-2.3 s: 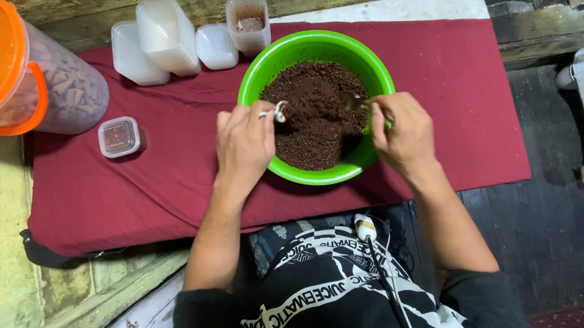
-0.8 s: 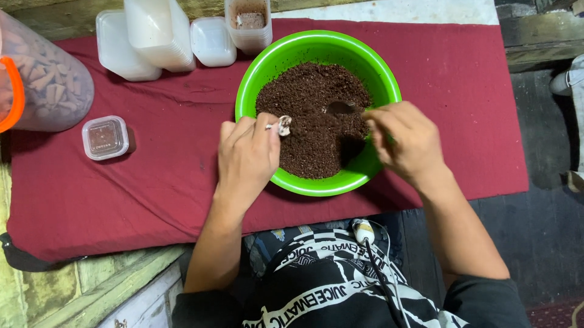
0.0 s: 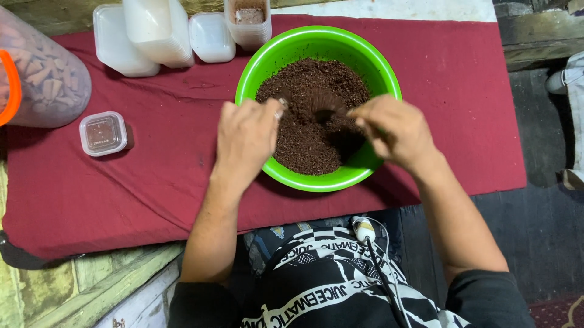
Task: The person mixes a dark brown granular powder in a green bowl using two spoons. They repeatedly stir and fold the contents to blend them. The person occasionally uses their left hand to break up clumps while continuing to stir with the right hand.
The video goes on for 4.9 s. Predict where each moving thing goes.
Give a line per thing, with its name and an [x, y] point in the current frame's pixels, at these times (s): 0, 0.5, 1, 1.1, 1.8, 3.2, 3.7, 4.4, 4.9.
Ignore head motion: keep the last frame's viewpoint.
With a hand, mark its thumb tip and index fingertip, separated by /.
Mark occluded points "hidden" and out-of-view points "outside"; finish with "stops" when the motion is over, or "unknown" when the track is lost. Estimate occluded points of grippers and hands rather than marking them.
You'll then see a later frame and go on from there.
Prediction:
white plastic spoon: [280, 108] [286, 117] [278, 108] [266, 103] [283, 127] [279, 126] [289, 129] [283, 114] [276, 112]
metal spoon: [339, 117] [333, 111] [348, 104] [370, 80] [353, 125] [358, 125] [336, 134] [355, 119] [353, 106]
left hand: [279, 113]/[280, 110] [286, 121]/[285, 121] [275, 114]/[276, 111] [267, 107]/[266, 105] [282, 131]/[280, 134] [277, 121]/[275, 122] [287, 127]/[285, 127] [280, 116]/[279, 113] [273, 103]/[275, 107]
right hand: [357, 121]/[351, 116] [349, 120]/[343, 115] [366, 117]/[361, 111] [380, 93]/[375, 87] [362, 133]/[359, 132] [373, 118]/[377, 124] [337, 131]/[337, 135] [372, 118]/[362, 118] [363, 112]/[357, 107]

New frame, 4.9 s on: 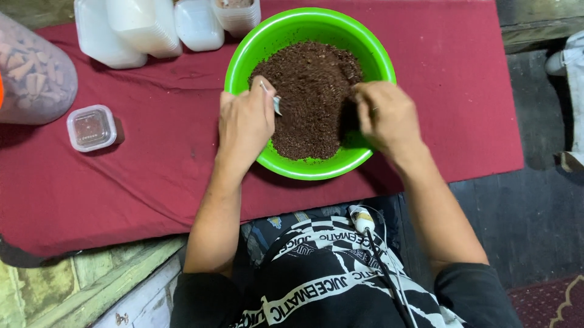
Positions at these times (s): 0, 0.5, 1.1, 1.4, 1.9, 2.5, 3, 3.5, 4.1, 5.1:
white plastic spoon: [272, 98] [272, 79] [269, 118] [280, 126] [273, 108] [242, 88] [235, 85] stops
metal spoon: [351, 91] [335, 64] [344, 112] [332, 122] [327, 107] [295, 62] [320, 125] [344, 95] [317, 92] [308, 138]
left hand: [269, 89]/[271, 94] [272, 79]/[272, 77] [266, 123]/[267, 123] [274, 132]/[278, 129] [269, 108]/[270, 109] [231, 64]/[236, 78] [221, 60]/[230, 74] [224, 60]/[234, 71] stops
right hand: [361, 96]/[355, 91] [347, 73]/[340, 65] [367, 133]/[355, 124] [354, 131]/[346, 127] [347, 121]/[336, 114] [305, 63]/[295, 61] [332, 129]/[328, 127] [355, 95]/[358, 99] [331, 93]/[325, 87] [321, 150]/[317, 142]

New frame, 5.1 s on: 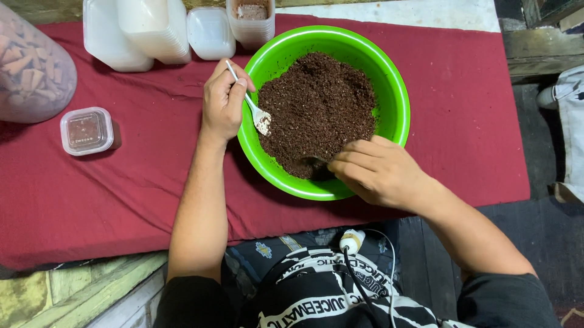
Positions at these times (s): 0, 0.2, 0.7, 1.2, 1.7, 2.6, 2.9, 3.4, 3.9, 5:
metal spoon: [321, 161] [338, 125] [352, 131] [341, 133] [310, 147] [335, 155] [352, 113] [360, 120] [369, 97] [334, 87]
right hand: [335, 174]/[331, 166] [354, 132]/[350, 130] [367, 148]/[366, 140] [351, 133]/[357, 135] [319, 139]/[317, 143] [346, 151]/[341, 150] [359, 117]/[359, 113] [371, 118]/[370, 118] [389, 84]/[383, 91] [345, 90]/[338, 86]

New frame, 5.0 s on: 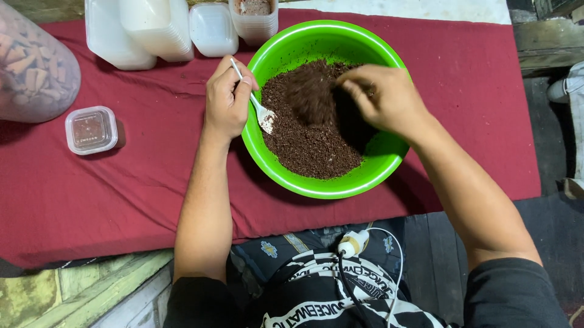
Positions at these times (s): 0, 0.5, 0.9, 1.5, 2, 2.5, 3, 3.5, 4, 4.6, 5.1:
metal spoon: [334, 84] [387, 77] [347, 122] [349, 77] [330, 107] [340, 142] [362, 109] [377, 121] [358, 134] [326, 130] [349, 139]
right hand: [345, 86]/[338, 83] [405, 90]/[400, 89] [365, 144]/[358, 136] [382, 86]/[365, 80] [349, 104]/[338, 103] [368, 153]/[353, 146] [372, 118]/[370, 116] [398, 128]/[389, 132] [352, 133]/[356, 137] [331, 124]/[333, 135] [358, 140]/[358, 137]

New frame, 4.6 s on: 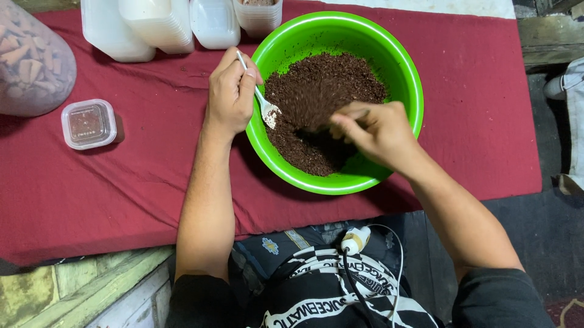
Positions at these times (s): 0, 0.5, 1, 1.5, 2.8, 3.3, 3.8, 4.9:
white plastic spoon: [260, 97] [261, 96] [261, 96] [256, 87] [260, 81] [257, 87] [257, 88] [263, 89]
metal spoon: [327, 127] [349, 135] [330, 152] [328, 126] [334, 138] [388, 70] [351, 111] [372, 95]
left hand: [249, 69]/[258, 85] [251, 69]/[258, 84] [251, 69]/[258, 84] [243, 66]/[255, 64] [246, 65]/[258, 71] [245, 66]/[254, 75] stops
right hand: [332, 120]/[334, 132] [359, 137]/[359, 134] [342, 144]/[334, 144] [346, 134]/[339, 130] [349, 144]/[341, 139] [404, 67]/[396, 65] [373, 127]/[363, 120] [403, 97]/[393, 101]

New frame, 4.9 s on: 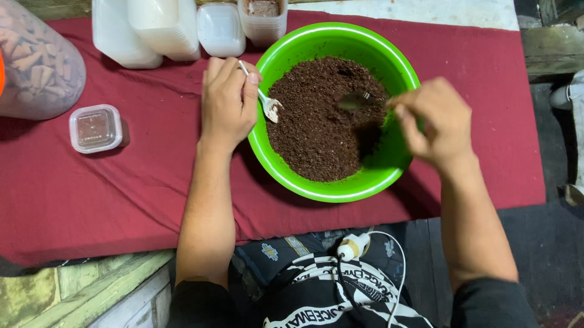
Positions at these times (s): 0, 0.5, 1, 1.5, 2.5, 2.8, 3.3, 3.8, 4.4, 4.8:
white plastic spoon: [262, 97] [277, 90] [315, 97] [317, 117] [343, 169] [316, 120] [314, 126] [313, 119] [296, 111] [329, 110]
metal spoon: [370, 103] [392, 94] stops
left hand: [253, 75]/[255, 84] [284, 75]/[273, 75] [310, 102]/[306, 102] [299, 127]/[310, 119] [329, 163]/[338, 162] [302, 120]/[312, 116] [300, 130]/[314, 123] [306, 122]/[308, 124] [285, 109]/[288, 109] [321, 109]/[327, 102]
right hand: [400, 105]/[390, 109] [411, 79]/[404, 85] stops

